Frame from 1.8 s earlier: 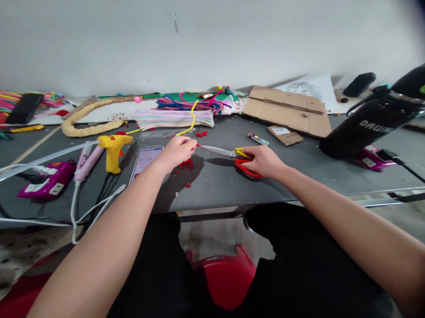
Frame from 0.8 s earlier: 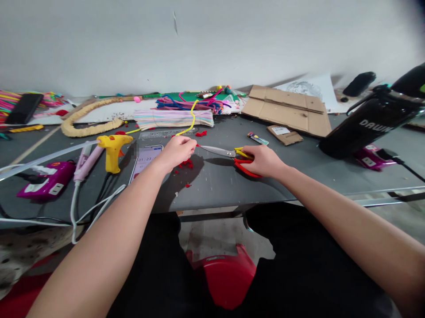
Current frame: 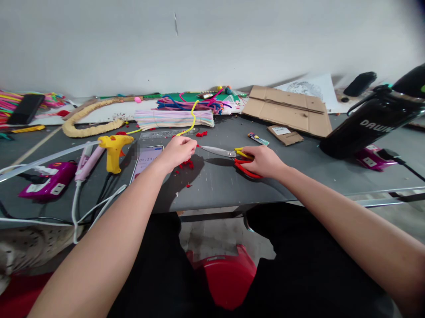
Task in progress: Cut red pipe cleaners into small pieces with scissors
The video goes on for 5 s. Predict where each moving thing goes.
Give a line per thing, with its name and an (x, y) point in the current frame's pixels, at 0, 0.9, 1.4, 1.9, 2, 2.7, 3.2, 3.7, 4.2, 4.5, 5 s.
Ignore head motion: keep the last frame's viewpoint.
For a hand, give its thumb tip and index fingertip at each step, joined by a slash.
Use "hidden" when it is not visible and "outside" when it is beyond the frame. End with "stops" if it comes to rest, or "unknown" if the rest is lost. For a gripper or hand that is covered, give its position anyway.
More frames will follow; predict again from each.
short red pipe cleaner piece: (199, 146) (199, 147) (199, 146) (198, 146) (198, 146) (198, 146) (197, 144) (199, 136) (204, 139) (204, 138) (198, 146)
left hand: (196, 148)/(190, 152) (196, 147)/(191, 152) (197, 148)/(190, 153) (197, 148)/(190, 152) (196, 148)/(190, 153) (196, 149)/(189, 153) (195, 145)/(189, 151) (200, 137)/(196, 147) (206, 137)/(199, 149) (203, 135)/(200, 148) (200, 149)/(197, 155)
right hand: (241, 163)/(247, 162) (241, 163)/(249, 162) (241, 163)/(248, 162) (241, 163)/(248, 162) (241, 163)/(248, 162) (242, 163)/(248, 162) (240, 161)/(249, 161) (247, 168)/(249, 160) (213, 144)/(208, 141) (209, 138)/(209, 143) (202, 146)/(204, 153)

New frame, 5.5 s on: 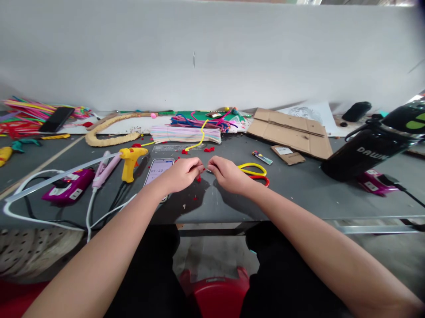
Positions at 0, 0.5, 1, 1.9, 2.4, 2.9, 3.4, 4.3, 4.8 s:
short red pipe cleaner piece: (185, 152) (185, 152) (185, 152) (183, 152) (186, 153) (187, 154) (216, 167) (219, 161) (221, 161)
left hand: (204, 167)/(200, 175) (192, 176)/(191, 180) (185, 169)/(190, 169) (180, 155)/(182, 152) (183, 155)/(184, 156) (184, 157)/(185, 158) (210, 170)/(211, 171) (218, 158)/(216, 164) (222, 161)/(218, 167)
right hand: (210, 166)/(212, 171) (214, 168)/(225, 176) (212, 168)/(222, 176) (208, 172)/(216, 179) (211, 172)/(219, 180) (219, 169)/(221, 173) (219, 170)/(219, 171) (223, 160)/(223, 165) (223, 160)/(222, 163)

